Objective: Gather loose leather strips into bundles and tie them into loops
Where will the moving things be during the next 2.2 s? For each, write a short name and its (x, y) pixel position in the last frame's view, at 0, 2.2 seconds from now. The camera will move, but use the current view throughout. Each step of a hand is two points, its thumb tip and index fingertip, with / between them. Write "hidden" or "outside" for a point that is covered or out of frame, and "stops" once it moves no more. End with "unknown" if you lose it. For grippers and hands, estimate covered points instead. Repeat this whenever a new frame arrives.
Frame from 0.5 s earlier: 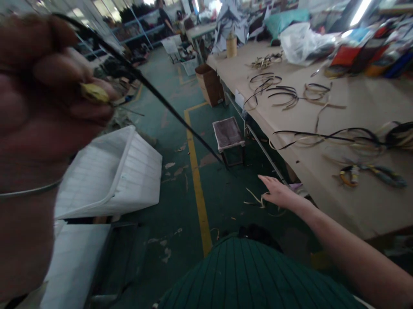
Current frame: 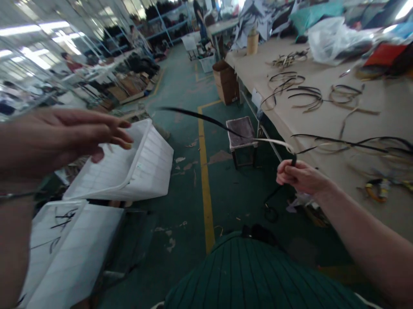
black and tan leather strip bundle: (248, 138) (194, 176)

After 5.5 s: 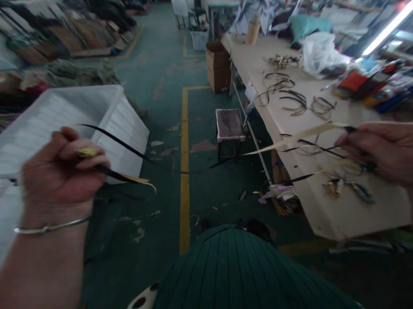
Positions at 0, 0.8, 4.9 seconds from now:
black and tan leather strip bundle: (194, 170) (242, 186) (143, 168)
right hand: (347, 134)/(336, 139) (274, 170)/(292, 179) (209, 185)/(215, 189)

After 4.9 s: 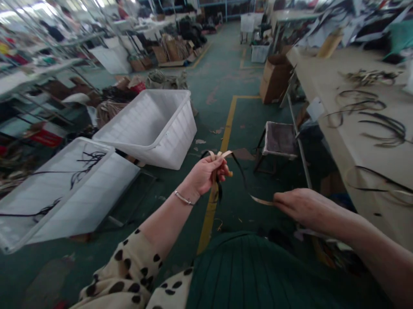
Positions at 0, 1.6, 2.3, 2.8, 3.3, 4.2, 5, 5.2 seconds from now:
black and tan leather strip bundle: (221, 167) (189, 171) (274, 201) (186, 162) (195, 172) (279, 203) (235, 178) (220, 175)
right hand: (277, 202)/(282, 209) (332, 214)/(333, 222) (287, 220)/(295, 222) (340, 229)/(341, 233) (333, 223)/(333, 232) (296, 223)/(304, 232) (360, 229)/(366, 245) unknown

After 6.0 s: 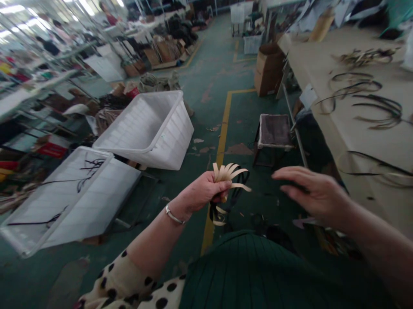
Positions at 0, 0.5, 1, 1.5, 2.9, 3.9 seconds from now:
black and tan leather strip bundle: (226, 180) (213, 181) (167, 177) (163, 181) (229, 190) (208, 174)
left hand: (236, 183)/(228, 191) (217, 179)/(211, 183) (135, 167)/(137, 166) (154, 169)/(159, 169) (243, 193)/(236, 197) (211, 183)/(205, 184)
right hand: (286, 189)/(277, 182) (272, 195)/(275, 207) (334, 198)/(339, 211) (383, 170)/(392, 193) (284, 208)/(287, 211) (275, 201)/(261, 183)

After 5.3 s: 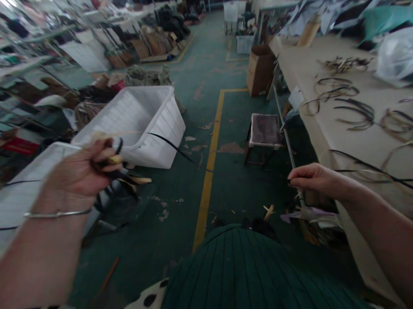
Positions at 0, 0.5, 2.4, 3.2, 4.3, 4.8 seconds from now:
black and tan leather strip bundle: (116, 163) (241, 181) (128, 169) (235, 192) (125, 174) (118, 177)
right hand: (288, 183)/(289, 188) (248, 190)/(247, 194) (296, 191)/(298, 196) (242, 192)/(250, 190) (347, 186)/(349, 197) outside

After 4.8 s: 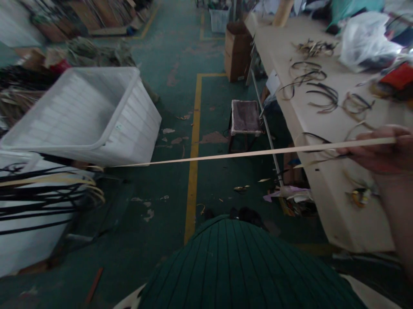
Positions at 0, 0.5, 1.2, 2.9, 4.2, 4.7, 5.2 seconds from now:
black and tan leather strip bundle: (55, 189) (97, 175) (214, 180) (104, 190) (195, 191) (128, 183) (101, 189)
right hand: (401, 139)/(381, 154) (273, 174)/(278, 179) (230, 180)/(234, 182) (282, 173)/(278, 176) (221, 176)/(225, 177) (257, 176)/(259, 179) (259, 173)/(260, 176)

